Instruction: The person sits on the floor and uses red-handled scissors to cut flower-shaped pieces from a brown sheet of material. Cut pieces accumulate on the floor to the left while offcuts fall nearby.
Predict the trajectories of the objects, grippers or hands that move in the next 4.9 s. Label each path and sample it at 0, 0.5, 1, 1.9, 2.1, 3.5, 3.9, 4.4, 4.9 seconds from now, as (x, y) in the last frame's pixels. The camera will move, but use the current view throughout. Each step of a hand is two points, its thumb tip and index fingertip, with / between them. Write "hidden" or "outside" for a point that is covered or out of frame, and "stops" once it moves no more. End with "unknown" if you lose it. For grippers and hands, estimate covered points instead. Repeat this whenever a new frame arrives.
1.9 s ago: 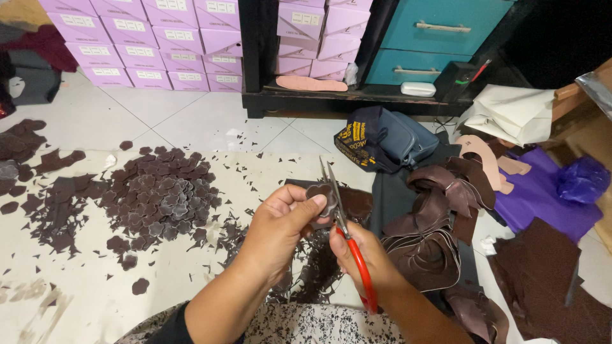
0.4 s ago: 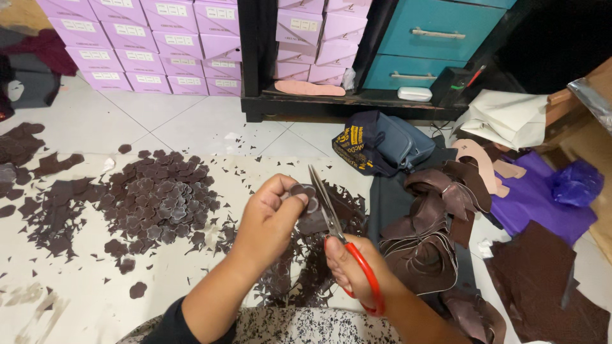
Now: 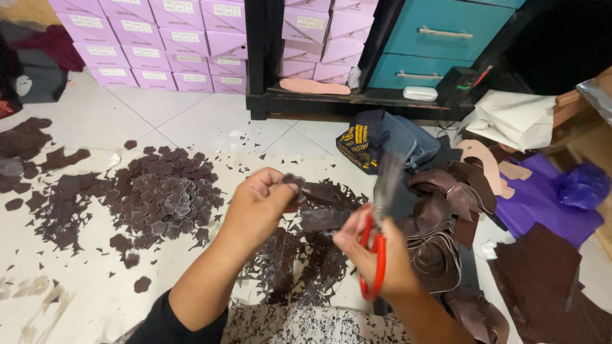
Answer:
red-handled scissors: (377, 226) (385, 210) (376, 207) (380, 214) (371, 219) (339, 245) stops
brown piece with flower outline: hidden (361, 216) (340, 217) (334, 213) (323, 209) (316, 195) (314, 193) stops
left hand: (294, 184)/(297, 187) (291, 192)/(284, 195) (314, 215)/(313, 201) (328, 225)/(333, 214) (321, 212)/(328, 211) (314, 201)/(308, 190) (314, 197)/(307, 191) stops
right hand: (339, 238)/(358, 235) (360, 223)/(368, 222) (342, 223)/(346, 216) (346, 230)/(353, 223) (339, 237)/(345, 229) (315, 268)/(323, 254) (317, 265)/(323, 256) (320, 260)/(327, 257) (325, 249)/(329, 256)

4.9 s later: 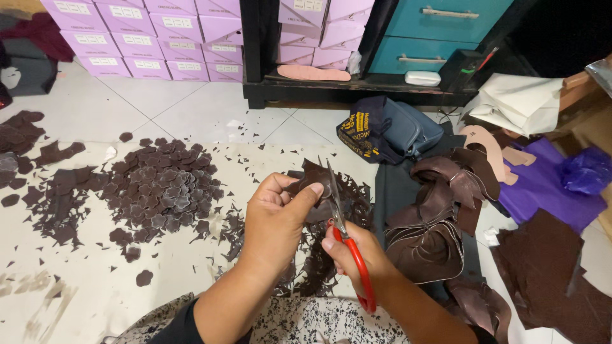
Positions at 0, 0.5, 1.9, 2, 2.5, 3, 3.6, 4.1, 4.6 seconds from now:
brown piece with flower outline: (315, 182) (311, 181) (322, 196) (323, 196) (325, 199) (325, 199) (322, 198) (319, 198) (307, 197)
left hand: (315, 187)/(306, 186) (312, 187)/(303, 182) (321, 190)/(308, 194) (323, 193)/(310, 194) (324, 193)/(311, 194) (324, 193)/(312, 195) (319, 192)/(310, 191) (316, 190)/(303, 189) (310, 189)/(297, 175)

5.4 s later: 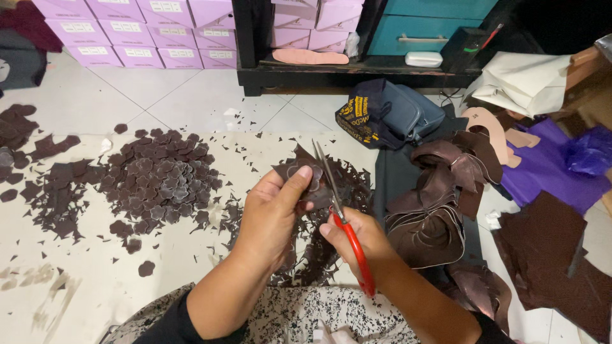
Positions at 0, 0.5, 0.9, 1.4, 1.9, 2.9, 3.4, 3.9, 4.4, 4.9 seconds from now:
brown piece with flower outline: (299, 178) (299, 171) (303, 170) (303, 169) (308, 170) (314, 166) (314, 166) (305, 165) stops
left hand: (304, 172)/(311, 175) (307, 172)/(314, 176) (310, 172)/(316, 175) (309, 170)/(317, 174) (314, 172)/(320, 176) (317, 175)/(325, 178) (315, 179)/(323, 179) (307, 175)/(314, 179) (312, 179)/(317, 184) (309, 180)/(315, 180)
right hand: (324, 228)/(331, 237) (325, 233)/(335, 234) (327, 233)/(338, 235) (328, 234)/(335, 236) (334, 225)/(334, 231) (331, 228)/(335, 232) (335, 225)/(342, 234) (333, 234)/(345, 240) stops

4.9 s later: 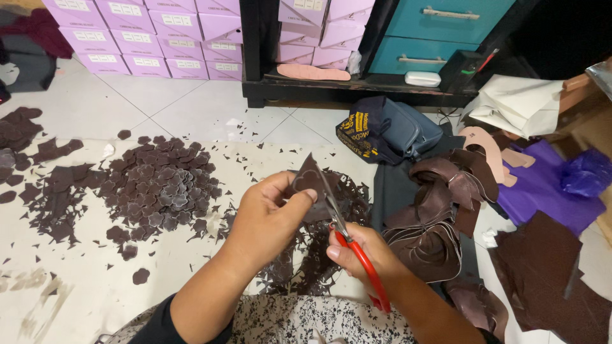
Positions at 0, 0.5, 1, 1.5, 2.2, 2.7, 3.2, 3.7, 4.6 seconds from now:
brown piece with flower outline: (308, 182) (318, 184) (327, 187) (321, 186) (314, 185) (311, 185) stops
left hand: (309, 193)/(316, 193) (316, 192)/(315, 191) (323, 193)/(319, 196) (317, 189)/(313, 191) (315, 186)/(312, 189) (318, 192)/(309, 175) (315, 189)/(303, 172) (312, 186)/(312, 189) (315, 186)/(315, 190)
right hand: (331, 251)/(343, 255) (335, 247)/(340, 254) (333, 240)/(338, 246) (336, 237)/(343, 248) (334, 240)/(345, 249) (332, 244)/(337, 250) (330, 241)/(339, 251) (330, 249)/(340, 254) (330, 241)/(337, 250)

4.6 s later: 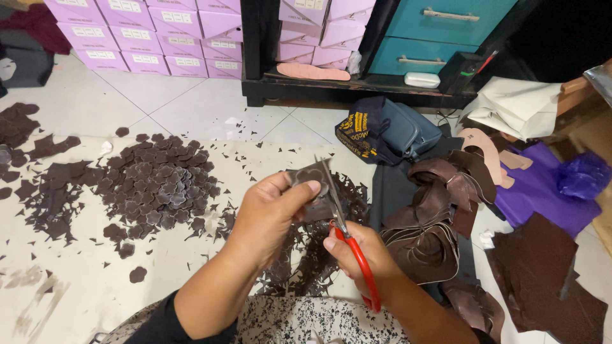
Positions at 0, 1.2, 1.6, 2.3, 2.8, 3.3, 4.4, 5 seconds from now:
brown piece with flower outline: (310, 182) (307, 189) (315, 190) (321, 188) (315, 193) (312, 195) (303, 185) (305, 189)
left hand: (314, 186)/(314, 190) (309, 197)/(313, 203) (315, 194)/(314, 194) (322, 193)/(316, 194) (318, 193)/(322, 192) (318, 193)/(322, 192) (313, 190)/(315, 186) (315, 193)/(315, 190)

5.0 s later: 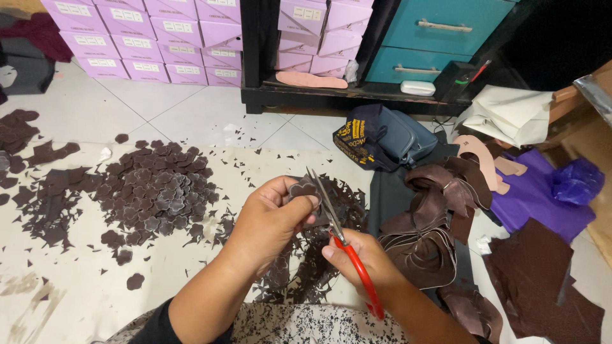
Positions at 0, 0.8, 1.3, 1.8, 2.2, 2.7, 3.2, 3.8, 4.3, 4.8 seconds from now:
left hand: (314, 198)/(314, 196) (313, 199)/(308, 197) (311, 200)/(309, 196) (318, 202)/(310, 201) (315, 199)/(317, 197) (313, 196)/(316, 194) (317, 201)/(319, 200) (315, 199)/(317, 198) (320, 200)/(326, 202) (318, 200)/(322, 201)

